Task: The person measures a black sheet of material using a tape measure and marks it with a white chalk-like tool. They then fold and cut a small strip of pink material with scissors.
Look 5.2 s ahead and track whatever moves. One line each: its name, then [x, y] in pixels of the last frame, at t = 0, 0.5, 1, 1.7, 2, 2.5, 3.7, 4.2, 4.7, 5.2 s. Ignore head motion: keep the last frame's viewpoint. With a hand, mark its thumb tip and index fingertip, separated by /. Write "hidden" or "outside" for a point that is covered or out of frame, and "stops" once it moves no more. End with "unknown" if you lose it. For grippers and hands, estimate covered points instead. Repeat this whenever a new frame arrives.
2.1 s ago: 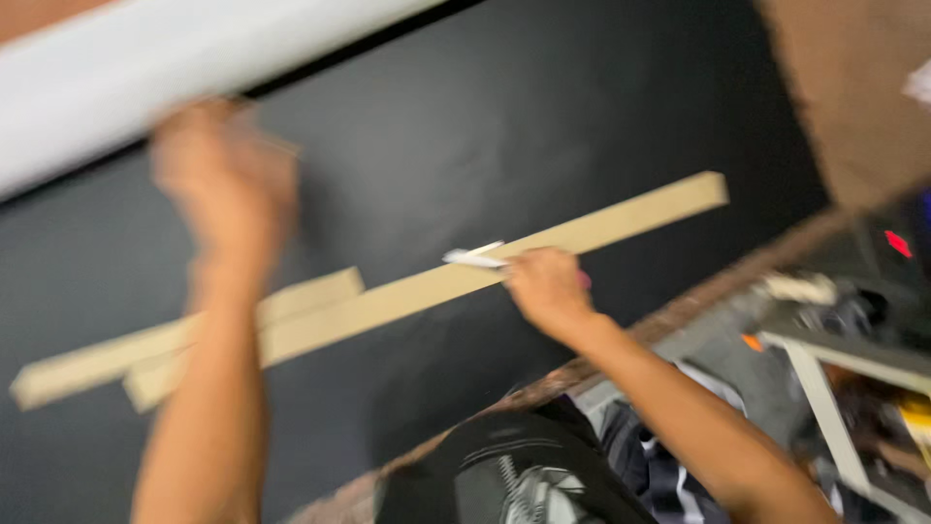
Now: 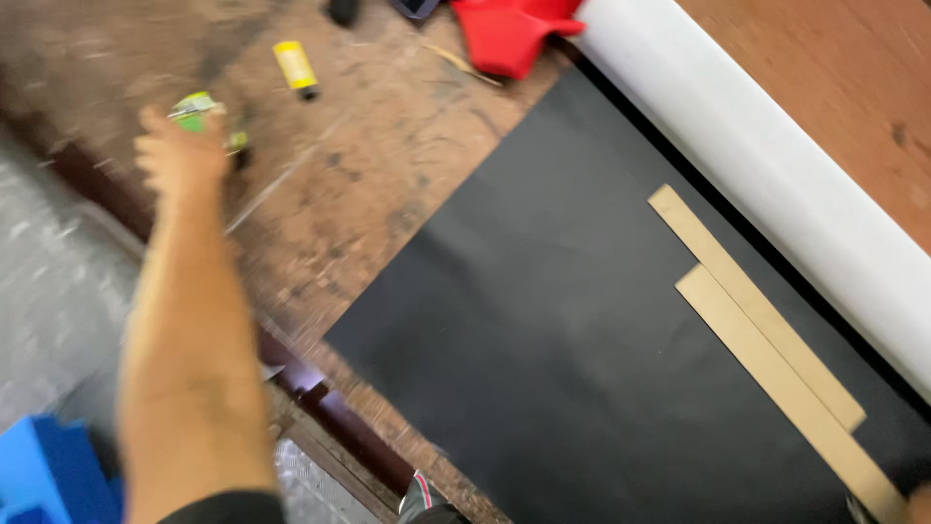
chrome and green tape measure: [201, 122] [364, 263] [555, 426] outside outside outside outside outside stops

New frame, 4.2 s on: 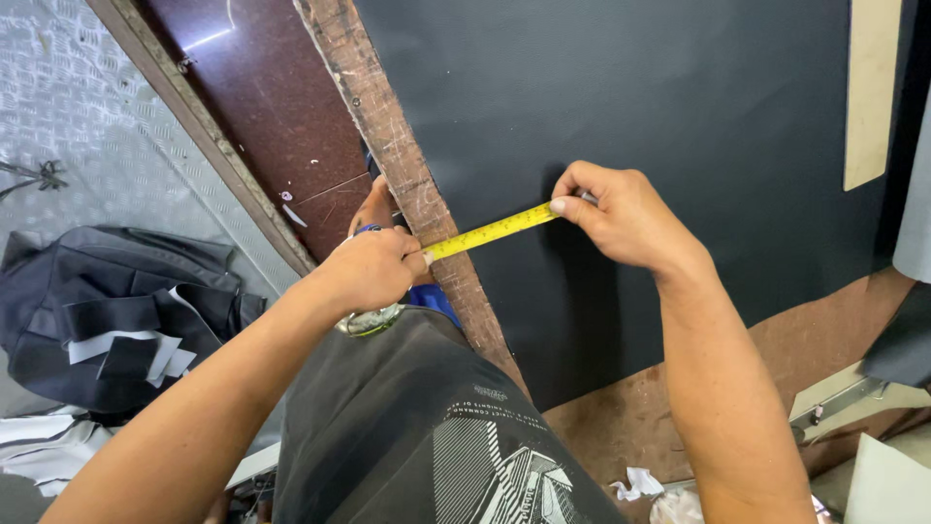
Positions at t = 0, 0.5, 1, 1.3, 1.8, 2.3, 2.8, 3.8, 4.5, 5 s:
white marking pencil: hidden hidden [595, 201] [659, 218] [627, 287] [601, 260] [592, 255] [586, 236] [584, 217] [582, 213]
right hand: [555, 202]/[558, 202] [556, 202]/[559, 202] [563, 207]/[563, 193] [638, 222]/[639, 199] [632, 280]/[636, 273] [596, 271]/[610, 263] [588, 263]/[590, 255] [584, 244]/[590, 239] [582, 224]/[589, 227] [581, 223]/[588, 225]

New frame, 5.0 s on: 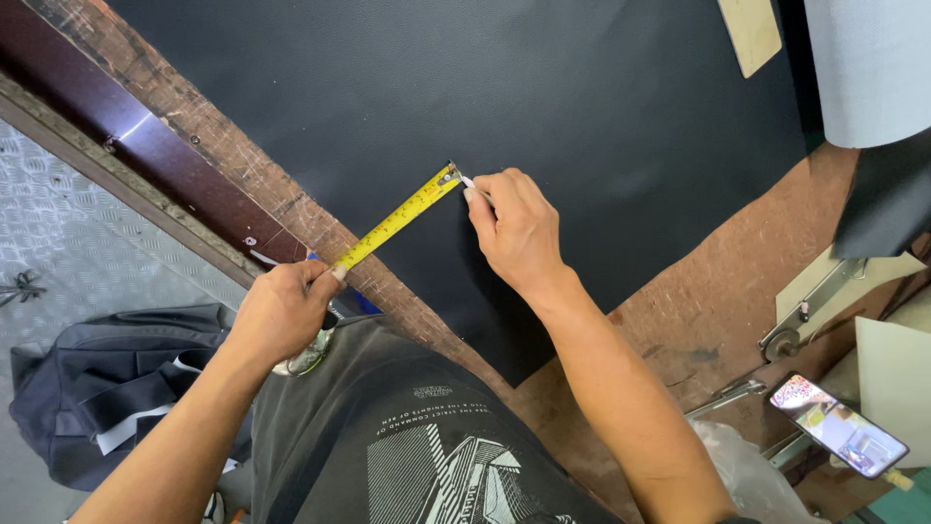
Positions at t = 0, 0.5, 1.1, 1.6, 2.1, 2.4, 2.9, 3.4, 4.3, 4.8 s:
chrome and green tape measure: [303, 355] [308, 353] [309, 350] [309, 348] [311, 352] [295, 353] [46, 205] outside outside outside
white marking pencil: [468, 182] [469, 188] [475, 182] [473, 180] [478, 188] [525, 325] [513, 324] [397, 144] [342, 29] [340, 52]
left hand: [340, 273]/[332, 286] [343, 273]/[335, 287] [341, 273]/[333, 291] [342, 272]/[335, 286] [339, 275]/[332, 291] [332, 283]/[328, 300] [78, 113]/[106, 142] outside outside outside
right hand: [471, 193]/[479, 192] [474, 206]/[490, 209] [475, 190]/[481, 186] [473, 189]/[479, 183] [499, 217]/[502, 216] [517, 329]/[522, 324] [508, 325]/[510, 318] [392, 145]/[409, 144] [332, 30]/[347, 24] [329, 52]/[345, 49]

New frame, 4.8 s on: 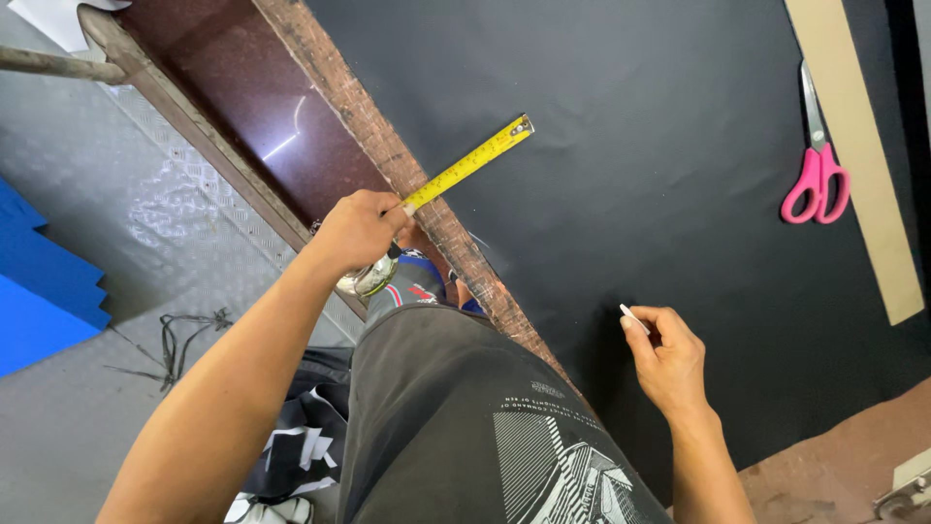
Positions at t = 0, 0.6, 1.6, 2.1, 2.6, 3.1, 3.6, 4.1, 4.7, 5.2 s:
pink-handled scissors: [816, 160] [816, 160] [816, 160] [816, 160] [816, 160] [816, 160] [816, 160] [816, 160] [788, 182] [702, 253]
chrome and green tape measure: [368, 274] [371, 281] [372, 279] [375, 278] [376, 278] [375, 282] [443, 180] outside [828, 31] outside
white marking pencil: [633, 317] [559, 170] [538, 134] [558, 152] [547, 135] [604, 231] [651, 312] [811, 74] hidden hidden
left hand: [406, 211]/[405, 228] [409, 213]/[401, 229] [410, 211]/[405, 229] [409, 218]/[404, 233] [411, 210]/[406, 223] [411, 210]/[402, 224] [511, 100]/[493, 50] [797, 50]/[854, 7] [775, 75]/[885, 12] [804, 74]/[887, 11]
right hand: [628, 319]/[633, 313] [563, 180]/[570, 174] [539, 141]/[555, 146] [552, 160]/[564, 164] [544, 141]/[557, 146] [566, 152]/[568, 149] [647, 312]/[645, 310] [805, 89]/[821, 80] [757, 212]/[793, 207] [675, 278]/[727, 283]

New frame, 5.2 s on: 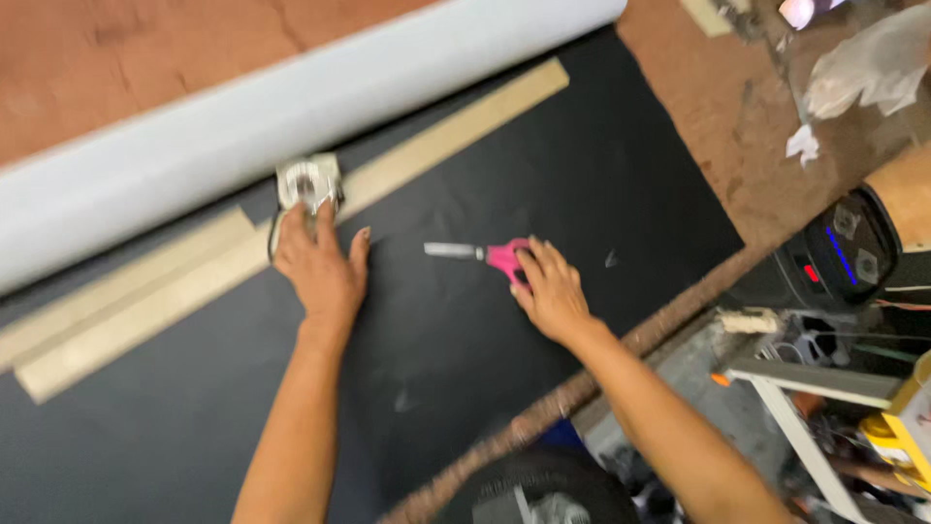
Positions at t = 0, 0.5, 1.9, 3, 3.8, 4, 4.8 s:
pink-handled scissors: [498, 256] [527, 254] [568, 186] stops
chrome and green tape measure: [308, 186] [364, 365] stops
white marking pencil: hidden hidden [300, 170] [300, 501] [314, 481] [311, 486] [305, 496]
left hand: [367, 237]/[330, 201] [352, 337]/[317, 319] [324, 469]/[288, 465] outside/[282, 501] [322, 497]/[324, 458] [316, 503]/[316, 466] [321, 498]/[306, 472]
right hand: [516, 287]/[522, 249] [544, 274]/[553, 246] [305, 172]/[310, 167] [313, 478]/[312, 472] [327, 486]/[331, 481] [324, 491]/[328, 484] [328, 510]/[302, 471]

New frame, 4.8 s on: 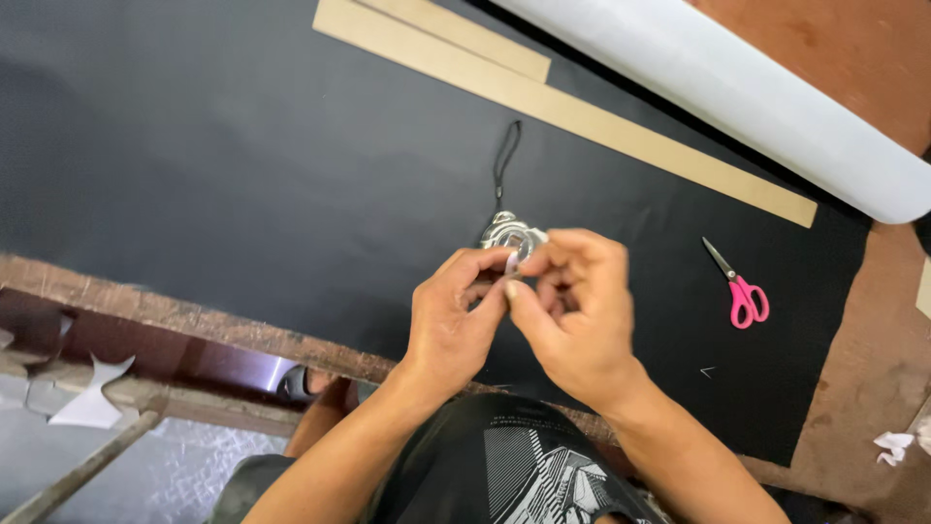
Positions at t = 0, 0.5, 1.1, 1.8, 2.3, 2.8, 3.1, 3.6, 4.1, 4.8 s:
white marking pencil: [512, 263] [514, 268] [522, 277] [520, 279] [512, 280] [522, 276] [519, 276] [512, 301] [502, 287] [508, 316]
left hand: [510, 278]/[515, 251] [512, 283]/[514, 259] [525, 291]/[527, 259] [528, 289]/[523, 274] [522, 290]/[521, 273] [520, 288]/[527, 258] [529, 289]/[523, 275] [526, 315]/[537, 299] [506, 294]/[515, 273] [507, 322]/[535, 300]
right hand: [520, 289]/[562, 242] [517, 278]/[551, 240] [529, 291]/[556, 254] [520, 299]/[555, 255] [528, 290]/[547, 256] [534, 303]/[557, 277] [541, 312]/[563, 289] [556, 300]/[573, 279] [563, 315]/[579, 299] [524, 322]/[526, 260]

